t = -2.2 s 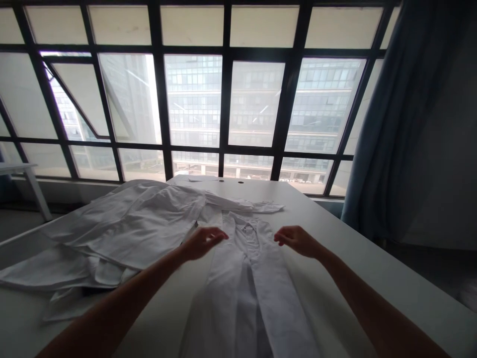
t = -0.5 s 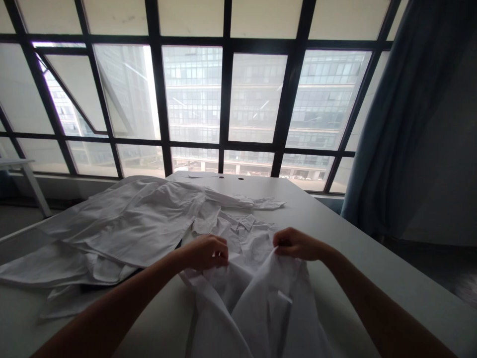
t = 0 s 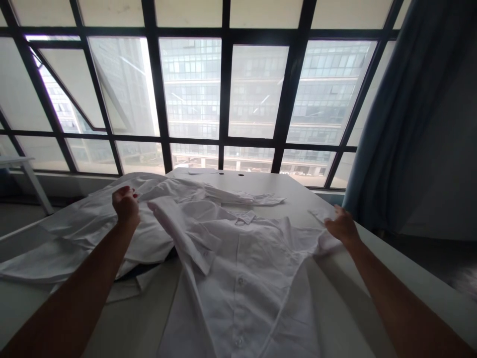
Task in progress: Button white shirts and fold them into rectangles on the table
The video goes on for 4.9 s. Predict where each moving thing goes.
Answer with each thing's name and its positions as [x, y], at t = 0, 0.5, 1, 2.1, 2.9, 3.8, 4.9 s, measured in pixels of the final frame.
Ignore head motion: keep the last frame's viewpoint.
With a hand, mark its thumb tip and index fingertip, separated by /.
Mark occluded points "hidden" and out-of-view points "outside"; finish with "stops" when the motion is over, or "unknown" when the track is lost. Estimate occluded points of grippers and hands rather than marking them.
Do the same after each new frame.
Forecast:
white button-up shirt: [240, 278] [240, 282] [244, 297] [244, 298] [244, 299] [243, 292] [244, 296]
left hand: [130, 180]/[136, 181] [221, 250]/[227, 240] [228, 254]/[229, 257] [219, 227]/[218, 232] [236, 244]/[235, 243] [214, 219]/[225, 225] [238, 254]/[238, 250]
right hand: [326, 217]/[331, 206] [256, 255]/[249, 243] [256, 249]/[262, 254] [261, 229]/[278, 242] [258, 252]/[263, 250] [261, 226]/[257, 215] [241, 247]/[242, 252]

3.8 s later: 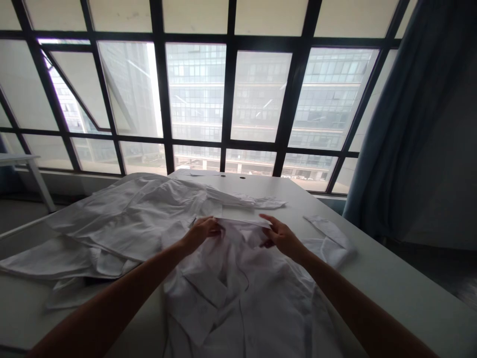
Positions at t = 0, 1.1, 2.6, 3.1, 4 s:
left hand: [216, 220]/[226, 226] [238, 255]/[239, 251] [234, 246]/[232, 248] [231, 235]/[229, 240] [237, 254]/[234, 260]
right hand: [262, 228]/[258, 217] [242, 248]/[242, 253] [242, 249]/[254, 260] [242, 264]/[247, 273] [246, 256]/[246, 260]

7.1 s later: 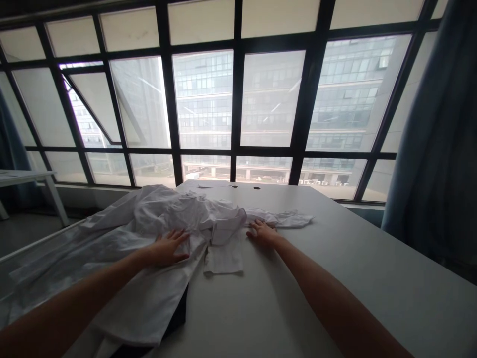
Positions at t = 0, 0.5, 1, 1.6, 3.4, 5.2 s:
white button-up shirt: [142, 268] [143, 255] [111, 269] [111, 269] outside outside
left hand: [188, 256]/[190, 234] [194, 240]/[193, 226] [210, 266]/[209, 255] [257, 313]/[258, 290] [207, 294]/[207, 276] [210, 272]/[207, 273]
right hand: [247, 232]/[250, 223] [249, 220]/[250, 217] [276, 285]/[271, 267] [288, 326]/[275, 300] [290, 309]/[281, 303] [310, 318]/[303, 301]

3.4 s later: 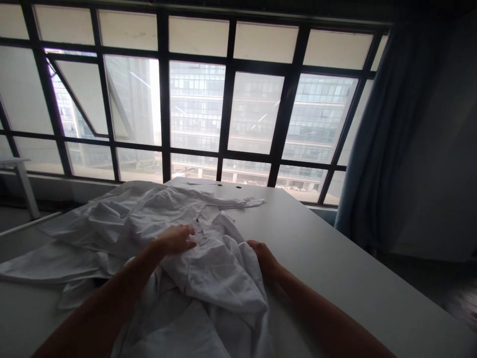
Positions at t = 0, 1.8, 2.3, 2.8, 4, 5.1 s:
white button-up shirt: [205, 283] [208, 290] [233, 273] [233, 256] [244, 238] [256, 256]
left hand: [197, 243]/[196, 236] [199, 228]/[197, 232] [207, 250]/[209, 244] [198, 246]/[199, 230] [199, 245]/[205, 237] unknown
right hand: [246, 249]/[242, 249] [258, 255]/[256, 250] [286, 236]/[287, 237] [269, 244]/[270, 234] [292, 226]/[295, 231] [333, 209]/[314, 219]

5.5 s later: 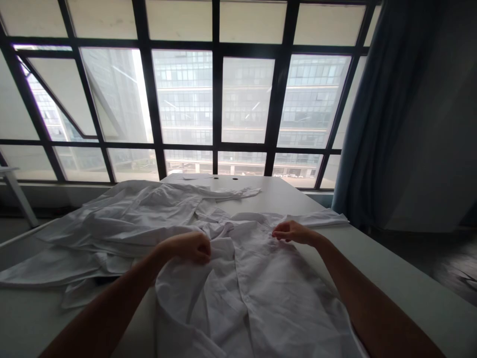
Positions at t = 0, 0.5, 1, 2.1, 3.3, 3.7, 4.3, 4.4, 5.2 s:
white button-up shirt: [246, 283] [246, 286] [243, 284] [231, 259] [222, 241] [227, 250] [229, 256] [227, 253] [229, 248]
left hand: [209, 262]/[208, 261] [217, 312]/[232, 322] [199, 347]/[200, 350] [195, 215]/[189, 222] unknown
right hand: [273, 235]/[273, 238] [268, 241]/[268, 240] [275, 254]/[271, 240] [255, 207]/[257, 207] [241, 194]/[244, 191] [225, 219]/[228, 218] [224, 218]/[229, 222] [222, 218]/[228, 223] [227, 214]/[228, 215]

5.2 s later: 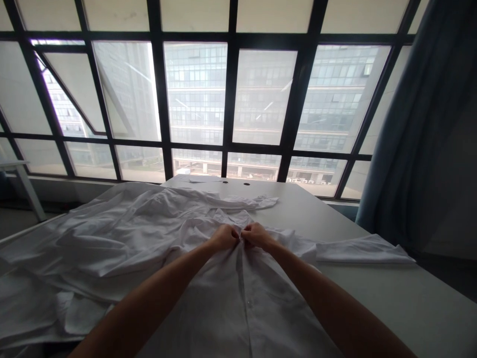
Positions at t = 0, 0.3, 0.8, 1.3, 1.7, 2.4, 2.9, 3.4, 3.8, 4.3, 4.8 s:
white button-up shirt: [243, 286] [243, 288] [242, 299] [244, 300] [243, 301] [244, 299] [243, 300] [242, 301] [242, 300] [241, 294] [242, 288]

